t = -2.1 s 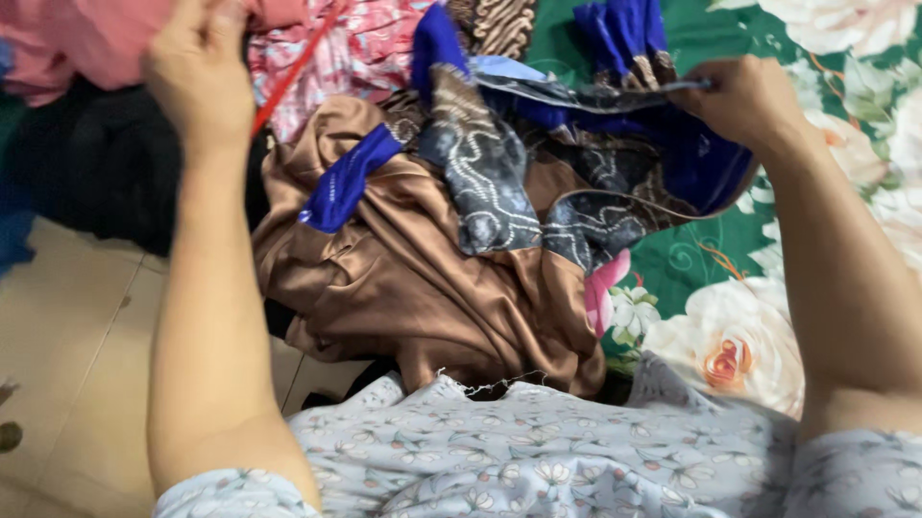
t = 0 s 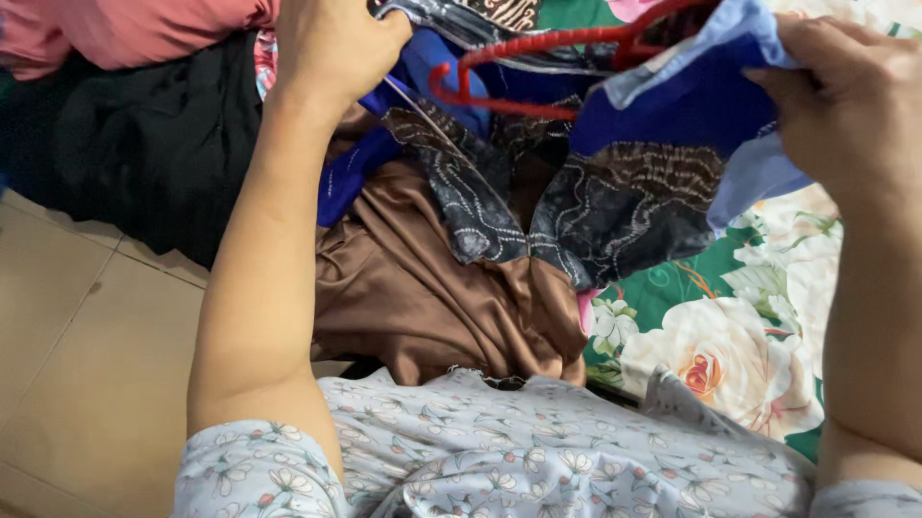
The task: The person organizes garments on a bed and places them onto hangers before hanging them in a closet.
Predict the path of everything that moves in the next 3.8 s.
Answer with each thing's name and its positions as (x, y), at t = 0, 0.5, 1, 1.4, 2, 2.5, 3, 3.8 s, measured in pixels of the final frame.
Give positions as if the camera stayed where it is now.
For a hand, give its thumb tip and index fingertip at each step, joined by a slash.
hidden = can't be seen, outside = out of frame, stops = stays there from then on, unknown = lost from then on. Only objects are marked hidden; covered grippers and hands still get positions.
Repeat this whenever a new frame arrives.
blue patterned dress with brown satin skirt: (511, 245) (508, 242) (512, 240) (498, 235) (480, 226) (480, 216) (495, 238) (498, 243)
red plastic hanger: (634, 46) (528, 42) (448, 40) (398, 38) stops
right hand: (775, 86)/(776, 51) (732, 76)/(729, 52) (617, 72)/(619, 51) (542, 316)/(514, 273) (542, 329)/(513, 277) (539, 250)/(559, 246) (535, 247)/(552, 245) (539, 229)/(572, 221)

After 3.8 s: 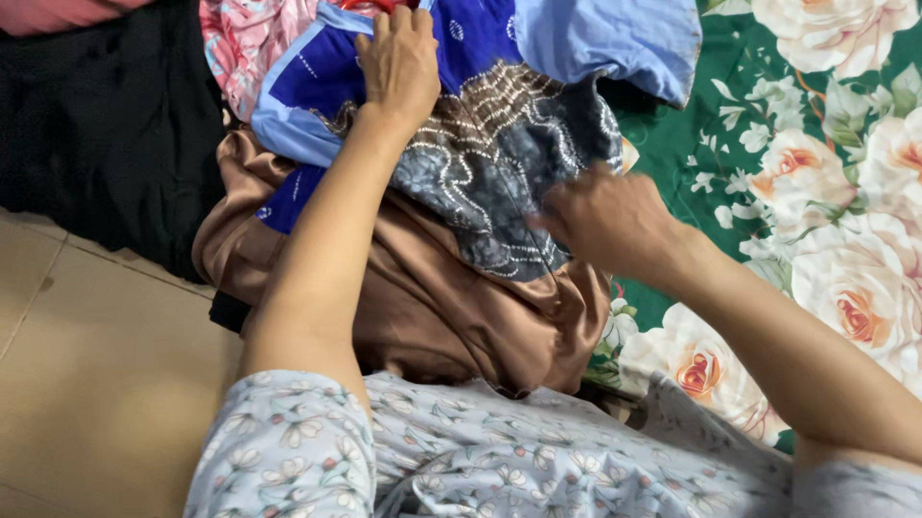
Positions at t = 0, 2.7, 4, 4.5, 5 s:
blue patterned dress with brown satin skirt: (490, 237) (527, 242) (532, 240) (535, 249) (527, 248)
red plastic hanger: (383, 4) (630, 29) (634, 25) (615, 59) (595, 71)
left hand: (424, 41)/(417, 16) (463, 17)/outside (453, 13)/outside (457, 33)/outside (454, 41)/(449, 33)
right hand: (536, 227)/(571, 215) (782, 38)/(791, 11) (774, 18)/outside (676, 110)/(648, 87) (616, 101)/(676, 96)

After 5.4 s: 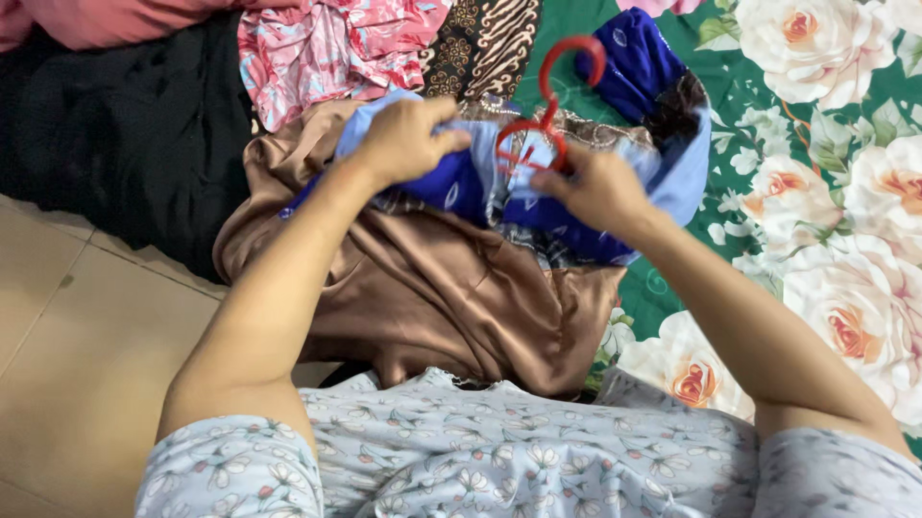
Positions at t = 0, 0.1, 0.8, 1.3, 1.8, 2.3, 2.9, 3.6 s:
blue patterned dress with brown satin skirt: (497, 252) (497, 249) (480, 262) (589, 83) hidden hidden hidden hidden
red plastic hanger: (529, 152) (521, 163) (503, 196) outside hidden hidden hidden hidden
left hand: (470, 137)/(449, 125) (467, 150)/(446, 141) (458, 189)/(444, 185) outside unknown
right hand: (534, 180)/(556, 167) (525, 190)/(547, 178) (510, 210)/(531, 213) outside unknown

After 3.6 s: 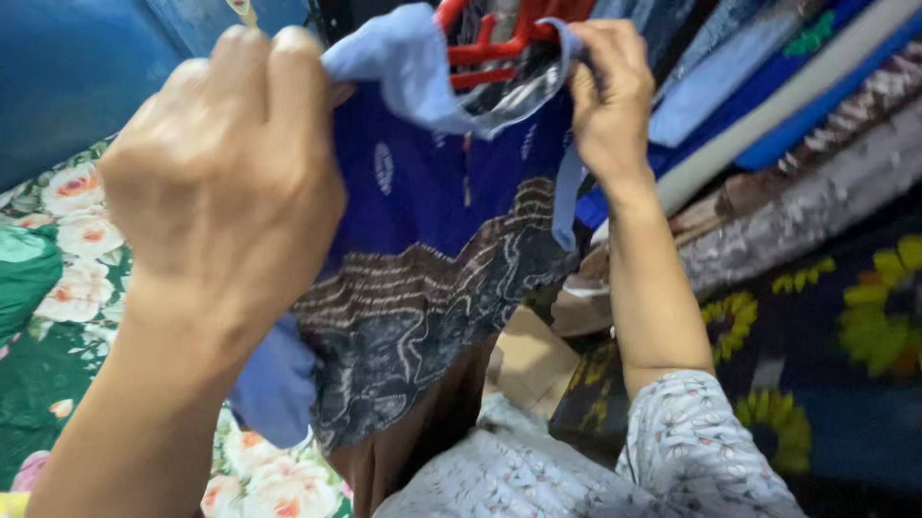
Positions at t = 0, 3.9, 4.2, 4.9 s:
blue patterned dress with brown satin skirt: (425, 324) hidden (655, 1) (655, 1)
right hand: (574, 67)/(570, 33) outside outside (453, 157)/(433, 141)

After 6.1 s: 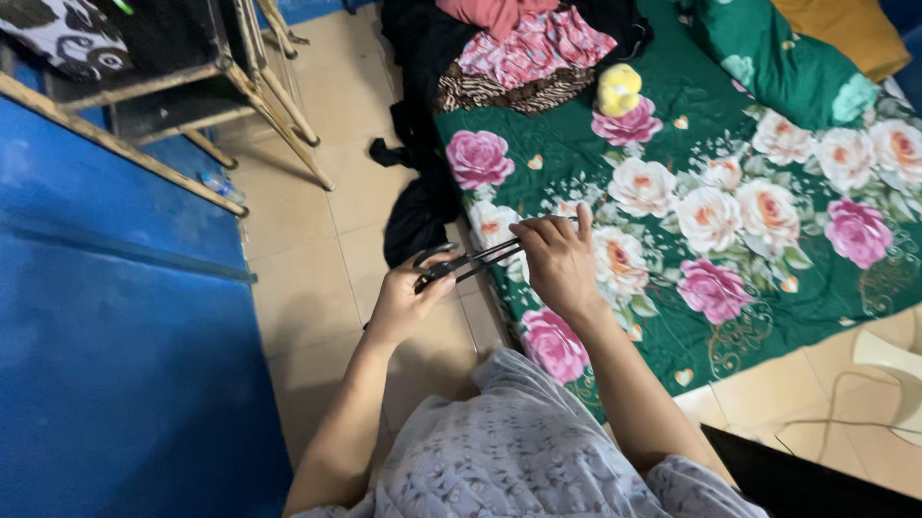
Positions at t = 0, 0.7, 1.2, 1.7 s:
black plastic hanger: (449, 269) (403, 57) outside outside
left hand: (451, 278)/(454, 262) (399, 64)/(404, 65) outside outside
right hand: (531, 246)/(513, 227) (474, 49)/(460, 31) outside (473, 76)/(481, 73)

